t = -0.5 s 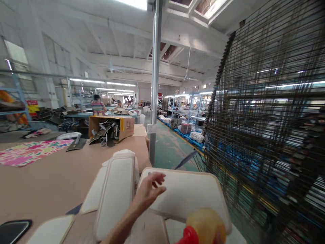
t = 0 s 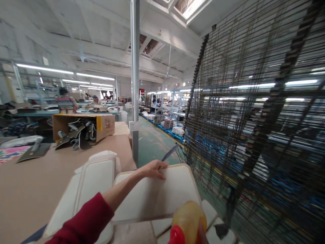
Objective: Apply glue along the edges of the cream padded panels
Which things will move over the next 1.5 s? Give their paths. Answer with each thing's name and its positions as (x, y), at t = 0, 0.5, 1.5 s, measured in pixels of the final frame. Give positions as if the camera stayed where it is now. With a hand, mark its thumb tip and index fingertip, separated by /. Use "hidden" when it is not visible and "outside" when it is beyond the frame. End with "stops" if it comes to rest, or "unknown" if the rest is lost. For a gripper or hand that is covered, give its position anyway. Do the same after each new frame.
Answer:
cream padded panel: (155, 195) (134, 221) (133, 233)
left hand: (167, 182)/(160, 174) (146, 199)/(146, 193) (140, 205)/(153, 199)

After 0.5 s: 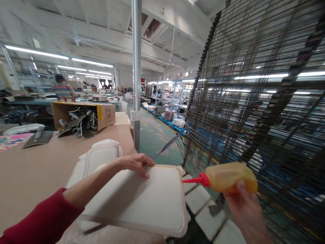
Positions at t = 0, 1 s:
cream padded panel: (140, 200) (140, 210)
left hand: (151, 181)/(150, 176) (145, 187)/(157, 182)

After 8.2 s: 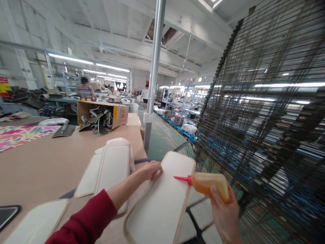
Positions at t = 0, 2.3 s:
cream padded panel: (162, 202) (163, 190)
left hand: (166, 172)/(163, 170) (159, 165)/(160, 159)

